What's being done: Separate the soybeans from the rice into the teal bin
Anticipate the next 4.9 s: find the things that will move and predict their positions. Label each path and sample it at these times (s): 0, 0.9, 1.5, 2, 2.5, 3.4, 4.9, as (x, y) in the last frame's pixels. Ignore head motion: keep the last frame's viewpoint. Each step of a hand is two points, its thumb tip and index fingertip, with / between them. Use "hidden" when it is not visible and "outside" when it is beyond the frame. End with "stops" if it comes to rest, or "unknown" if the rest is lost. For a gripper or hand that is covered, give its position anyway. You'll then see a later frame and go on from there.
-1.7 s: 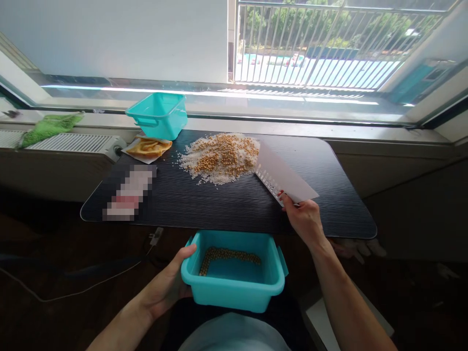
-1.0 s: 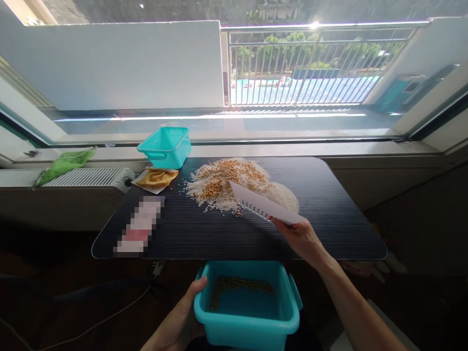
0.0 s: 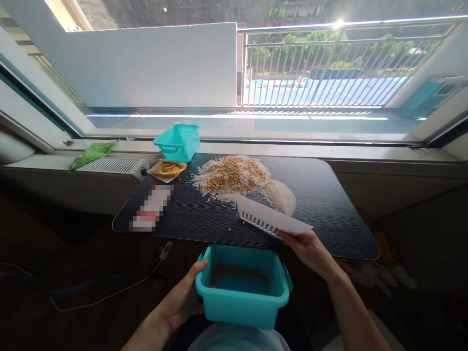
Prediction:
white slotted plastic scraper: (268, 219) (263, 193) (267, 213) (234, 211) (255, 201) (269, 202) (276, 191)
teal bin with soybeans: (243, 286) (235, 281) (236, 281) (234, 281) (233, 280) (239, 282) (241, 283)
left hand: (206, 255)/(222, 261) (198, 253)/(212, 260) (201, 253)/(213, 259) (199, 253)/(212, 261) (199, 252)/(210, 257) (207, 250)/(215, 256) (208, 251)/(218, 257)
right hand: (280, 233)/(273, 229) (275, 204)/(273, 206) (276, 225)/(271, 223) (247, 226)/(238, 222) (260, 217)/(257, 220) (277, 219)/(273, 217) (285, 203)/(283, 205)

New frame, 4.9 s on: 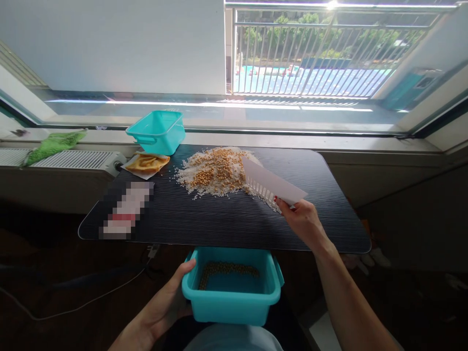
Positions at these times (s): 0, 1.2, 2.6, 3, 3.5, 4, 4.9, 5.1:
white slotted plastic scraper: (269, 185) (249, 227) (269, 187) (271, 195) (253, 211) (246, 223) (258, 189) (255, 192)
right hand: (279, 198)/(276, 200) (263, 243)/(257, 239) (275, 201)/(276, 205) (277, 210)/(276, 210) (264, 225)/(258, 218) (260, 235)/(252, 230) (266, 204)/(267, 208) (265, 206)/(265, 211)

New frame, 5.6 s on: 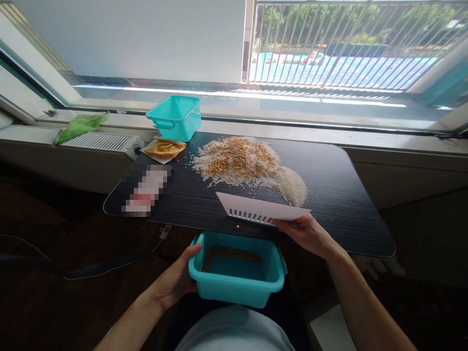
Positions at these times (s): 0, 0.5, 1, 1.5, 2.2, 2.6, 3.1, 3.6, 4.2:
white slotted plastic scraper: (257, 210) (262, 194) (256, 179) (244, 190) (257, 174) (249, 177) (240, 188) (263, 189) (272, 178)
teal bin with soybeans: (237, 269) (237, 269) (235, 268) (233, 266) (228, 264) stops
left hand: (201, 241)/(213, 245) (201, 240)/(213, 243) (199, 239)/(212, 244) (198, 240)/(210, 242) (194, 239)/(206, 242) (193, 239)/(206, 243) (191, 240)/(205, 242) (192, 239)/(206, 242) (196, 239)/(205, 242)
right hand: (273, 221)/(265, 217) (276, 209)/(270, 206) (270, 193)/(268, 193) (259, 201)/(253, 196) (267, 191)/(266, 192) (261, 190)/(260, 191) (252, 198)/(246, 195) (274, 204)/(269, 201) (278, 192)/(275, 193)

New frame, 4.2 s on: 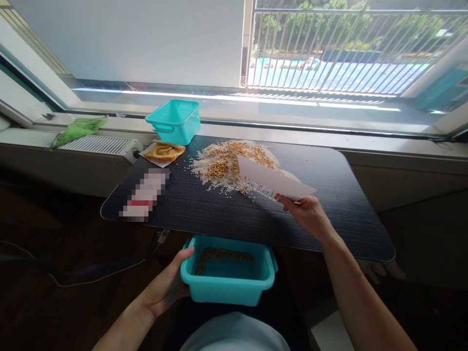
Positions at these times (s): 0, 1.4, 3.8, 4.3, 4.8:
white slotted plastic scraper: (271, 181) (217, 219) (270, 175) (272, 180) (273, 184)
teal bin with soybeans: (228, 270) (212, 267) (228, 270) (231, 270) (232, 272)
left hand: (195, 244)/(204, 246) (176, 248)/(192, 250) (193, 246)/(207, 248) (195, 245)/(208, 250) (196, 245)/(210, 247)
right hand: (277, 196)/(274, 197) (236, 223)/(233, 227) (276, 190)/(275, 191) (279, 197)/(276, 200) (279, 201)/(277, 204)

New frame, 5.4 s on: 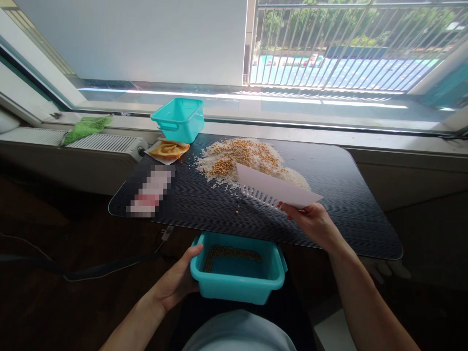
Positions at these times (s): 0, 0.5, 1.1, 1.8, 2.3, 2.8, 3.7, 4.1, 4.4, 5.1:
white slotted plastic scraper: (272, 190) (275, 197) (225, 213) (293, 179) (273, 179) (275, 184) (270, 188) (271, 194) (283, 212) (255, 227)
teal bin with soybeans: (238, 268) (238, 268) (225, 265) (237, 268) (238, 269) (239, 269) (239, 268) (239, 268) (239, 267) (235, 268)
left hand: (203, 240)/(217, 245) (202, 241)/(216, 244) (190, 242)/(204, 243) (203, 241)/(214, 244) (203, 240)/(216, 246) (203, 241)/(215, 244) (204, 242)/(216, 245) (204, 242)/(217, 246) (204, 242)/(216, 244) (199, 243)/(215, 246)
right hand: (281, 206)/(278, 205) (283, 214)/(278, 211) (245, 223)/(240, 225) (298, 196)/(296, 199) (282, 194)/(279, 195) (282, 202)/(279, 204) (280, 203)/(277, 207) (282, 210)/(277, 211) (295, 227)/(287, 220) (272, 236)/(262, 230)

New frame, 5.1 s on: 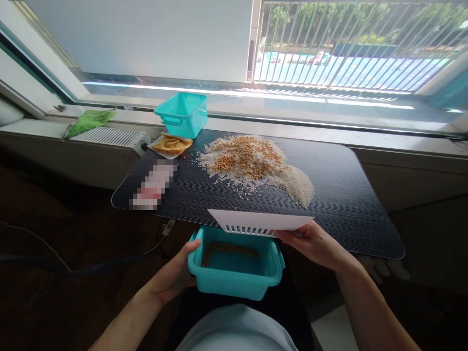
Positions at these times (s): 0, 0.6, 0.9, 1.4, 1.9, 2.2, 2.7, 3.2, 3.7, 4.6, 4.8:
white slotted plastic scraper: (257, 223) (286, 174) (280, 177) (282, 183) (280, 187) (279, 184) (275, 189) (268, 197) (257, 202) (256, 209) (274, 199)
right hand: (274, 233)/(264, 226) (291, 190)/(288, 191) (284, 192)/(281, 195) (287, 199)/(285, 202) (287, 205)/(284, 208) (284, 199)/(282, 204) (283, 205)/(281, 209) (279, 213)/(276, 217) (270, 219)/(268, 225) (266, 227)/(262, 232) (279, 217)/(275, 221)

